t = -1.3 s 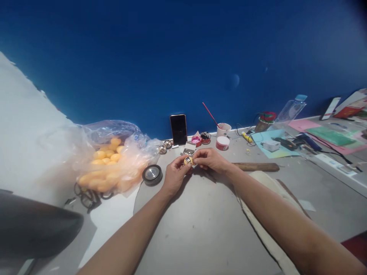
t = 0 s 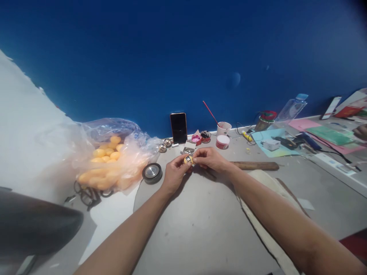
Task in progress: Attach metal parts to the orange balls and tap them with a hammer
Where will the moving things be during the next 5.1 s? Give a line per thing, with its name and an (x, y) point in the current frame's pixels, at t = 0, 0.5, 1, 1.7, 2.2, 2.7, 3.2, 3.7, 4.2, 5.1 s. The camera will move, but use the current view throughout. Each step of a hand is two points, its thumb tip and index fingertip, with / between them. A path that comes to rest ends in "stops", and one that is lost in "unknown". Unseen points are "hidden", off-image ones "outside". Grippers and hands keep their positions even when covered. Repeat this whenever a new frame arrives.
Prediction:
orange ball with metal studs: (189, 160) (189, 160) (189, 161) (191, 162) (190, 164) (185, 160) (181, 160) (184, 162) (185, 163) (186, 164)
claw hammer with wooden handle: (239, 165) (239, 165) (239, 165) (239, 165) (239, 165) (239, 165) (234, 165) (215, 156) stops
left hand: (195, 162)/(190, 156) (194, 162)/(191, 156) (195, 163)/(193, 158) (195, 163)/(193, 157) (193, 164)/(193, 161) (191, 165)/(187, 154) (189, 165)/(183, 156) (190, 167)/(190, 157) stops
right hand: (191, 162)/(194, 162) (192, 161)/(194, 162) (191, 163)/(194, 163) (192, 158)/(196, 159) (188, 165)/(193, 165) (210, 166)/(203, 160) (209, 165)/(209, 162) (197, 161)/(195, 155) stops

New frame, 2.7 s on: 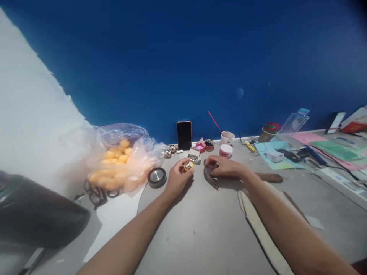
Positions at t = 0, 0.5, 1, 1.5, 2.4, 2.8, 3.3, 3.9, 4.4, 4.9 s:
claw hammer with wooden handle: (241, 175) (237, 174) (218, 164) (219, 165) (217, 166) (215, 167) (218, 165) (219, 164) (217, 166) (216, 167)
left hand: (195, 171)/(191, 160) (192, 172)/(187, 163) (194, 174)/(194, 163) (194, 175)/(197, 168) (195, 176)/(197, 169) (195, 176)/(196, 169) (195, 176)/(196, 169) stops
right hand: (213, 174)/(207, 167) (212, 172)/(212, 170) (201, 168)/(199, 162) (200, 167)/(199, 161) (200, 166)/(199, 162) (198, 170)/(196, 165) (201, 166)/(199, 162) stops

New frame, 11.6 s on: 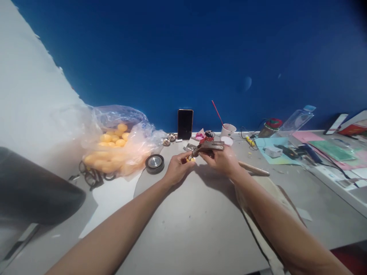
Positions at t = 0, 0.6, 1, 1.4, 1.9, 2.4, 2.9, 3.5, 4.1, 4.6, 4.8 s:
orange ball with metal studs: (191, 159) (190, 162) (189, 162) (190, 159) (190, 159) (185, 154) (185, 154) (185, 155) (185, 154) (187, 154) (190, 155)
claw hammer with wooden handle: (221, 150) (219, 155) (219, 155) (234, 157) (237, 164) stops
small metal tack: hidden hidden hidden hidden hidden hidden hidden (191, 143) (197, 151) (196, 151) (193, 153)
left hand: (195, 163)/(198, 155) (195, 166)/(196, 161) (194, 166)/(195, 164) (194, 162)/(195, 153) (193, 158)/(195, 154) (186, 150)/(185, 149) (185, 148)/(186, 150) (185, 149)/(186, 149) (191, 158)/(189, 148) (193, 158)/(189, 148) (195, 160)/(191, 150)
right hand: (200, 153)/(198, 150) (197, 157)/(198, 154) (197, 157)/(196, 153) (205, 154)/(205, 151) (209, 160)/(209, 157) (202, 146)/(202, 148) (193, 147)/(192, 149) (193, 142)/(192, 144) (196, 149)/(199, 152) (197, 150)/(198, 150) (193, 153)/(195, 153)

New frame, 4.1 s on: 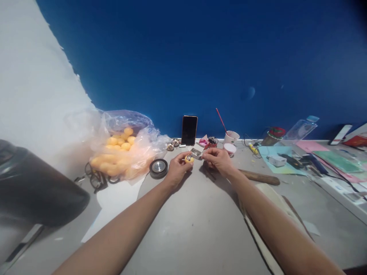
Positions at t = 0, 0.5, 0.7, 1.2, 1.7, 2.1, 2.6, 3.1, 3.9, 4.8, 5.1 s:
right hand: (201, 155)/(203, 157) (202, 156)/(202, 155) (198, 159)/(199, 159) (198, 161)/(199, 160) (198, 161)/(198, 161) (198, 162)/(199, 161) (198, 162)/(199, 162) (197, 162)/(199, 162) (199, 161)/(201, 163) (196, 158)/(201, 163) (203, 148)/(209, 154)

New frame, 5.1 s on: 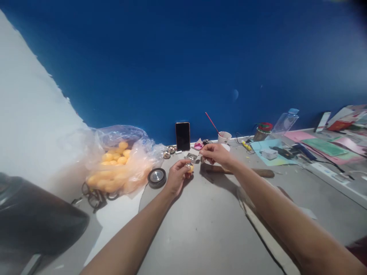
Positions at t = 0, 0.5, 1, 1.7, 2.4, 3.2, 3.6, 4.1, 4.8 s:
claw hammer with wooden handle: (235, 171) (236, 171) (229, 159) (222, 161) (220, 158) (219, 163) (220, 161) (220, 163) (222, 160)
left hand: (192, 167)/(190, 162) (193, 171)/(189, 161) (193, 173)/(190, 162) (193, 176)/(191, 169) stops
right hand: (197, 153)/(203, 157) (215, 173)/(214, 170) (211, 160)/(213, 159) (204, 165)/(208, 164) (206, 164)/(207, 161) (205, 166)/(206, 164) (205, 165)/(206, 162) (204, 165)/(206, 163) (206, 164)/(209, 161)

